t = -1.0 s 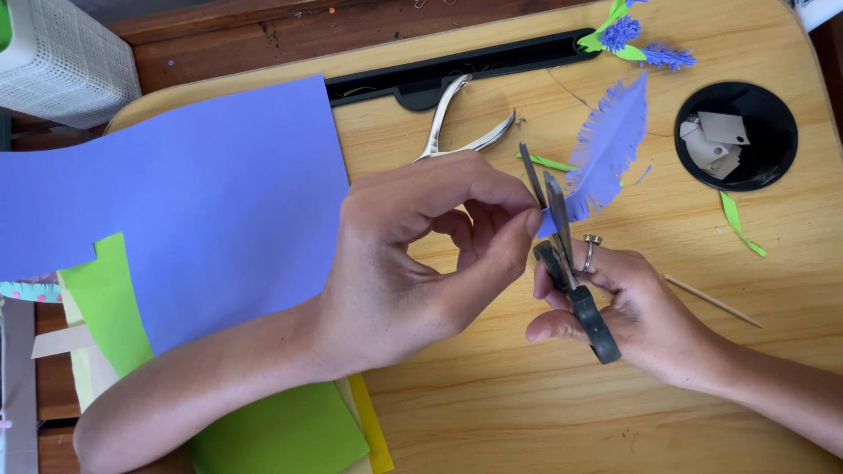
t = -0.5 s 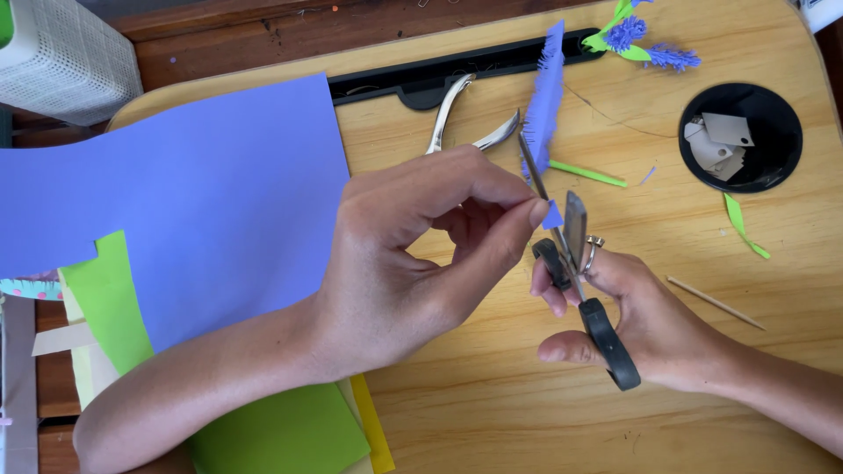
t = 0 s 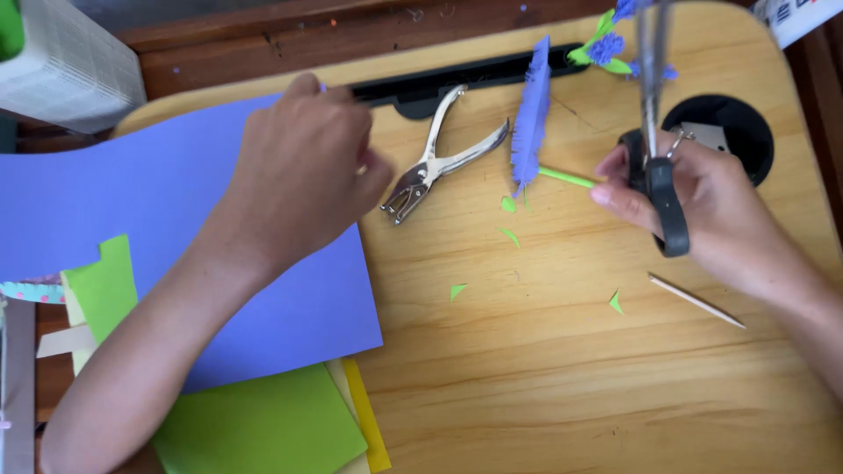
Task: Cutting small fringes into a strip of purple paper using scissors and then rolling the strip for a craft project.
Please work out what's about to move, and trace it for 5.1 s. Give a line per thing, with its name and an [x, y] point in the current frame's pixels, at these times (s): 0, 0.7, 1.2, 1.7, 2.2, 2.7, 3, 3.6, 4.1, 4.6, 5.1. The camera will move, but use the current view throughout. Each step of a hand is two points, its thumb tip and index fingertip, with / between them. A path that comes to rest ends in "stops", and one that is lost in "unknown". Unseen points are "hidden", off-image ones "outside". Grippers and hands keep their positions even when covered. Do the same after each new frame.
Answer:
black-handled scissors: [652, 142] [572, 319] [573, 325] [567, 313] stops
fringed purple paper strip: [531, 116] [531, 116] [555, 98] [545, 98] [496, 200] [502, 191] [510, 210] [507, 229] [504, 213] [498, 186] [499, 176]
left hand: [367, 155]/[348, 164] [519, 105]/[521, 111] [554, 149]/[523, 136] [514, 175]/[506, 168] [566, 233]/[571, 217] [623, 191]/[612, 203] [633, 203]/[630, 219] [617, 211]/[631, 190] [614, 204]/[617, 220] [612, 181]/[600, 192] [601, 174]/[596, 179]
right hand: [599, 197]/[606, 176] [633, 331]/[597, 287] [635, 336]/[596, 298] [631, 334]/[593, 289] [638, 217]/[636, 196] [647, 206]/[653, 177] [641, 195]/[674, 185] [631, 189]/[661, 196] [632, 185]/[643, 195] [623, 195]/[650, 152] [617, 178]/[619, 157]

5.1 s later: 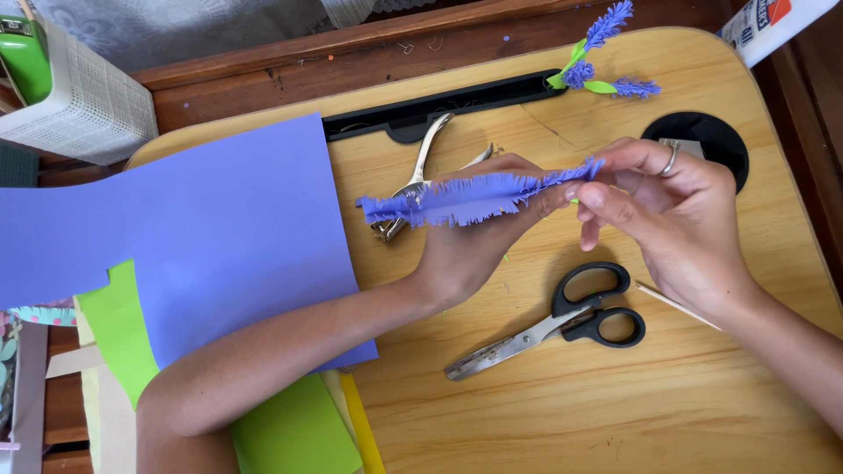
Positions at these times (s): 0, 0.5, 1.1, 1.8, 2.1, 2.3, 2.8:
fringed purple paper strip: [479, 196] [492, 168] [506, 132] [539, 126] [539, 128] [538, 133] [590, 62]
left hand: [569, 192]/[566, 197] [568, 190]/[564, 170] [539, 162]/[548, 155] [533, 154]/[534, 147] [535, 154]/[529, 143] [517, 140]/[513, 141] [450, 65]/[461, 80]
right hand: [587, 195]/[589, 175] [603, 169]/[600, 168] [612, 154]/[617, 149] [601, 162]/[616, 155] [601, 167]/[619, 150] [596, 170]/[612, 153] [670, 99]/[674, 97]

